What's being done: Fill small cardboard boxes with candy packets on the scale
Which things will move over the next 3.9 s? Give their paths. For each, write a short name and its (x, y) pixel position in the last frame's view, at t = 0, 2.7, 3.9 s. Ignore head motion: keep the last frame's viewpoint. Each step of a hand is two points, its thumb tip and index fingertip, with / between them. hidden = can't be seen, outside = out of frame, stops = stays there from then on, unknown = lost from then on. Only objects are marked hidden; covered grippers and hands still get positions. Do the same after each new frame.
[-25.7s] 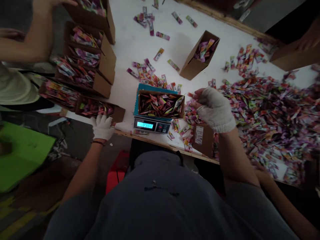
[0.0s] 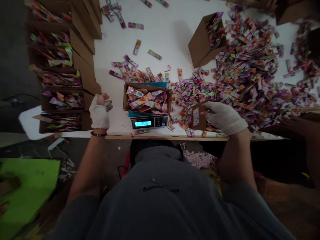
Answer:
small cardboard box of candy: (204, 117) (148, 96) (148, 96)
left hand: (101, 93)/(105, 96) (123, 141)/(123, 145) (125, 129)/(125, 131)
right hand: (204, 114)/(200, 113) (177, 97)/(168, 91) unknown

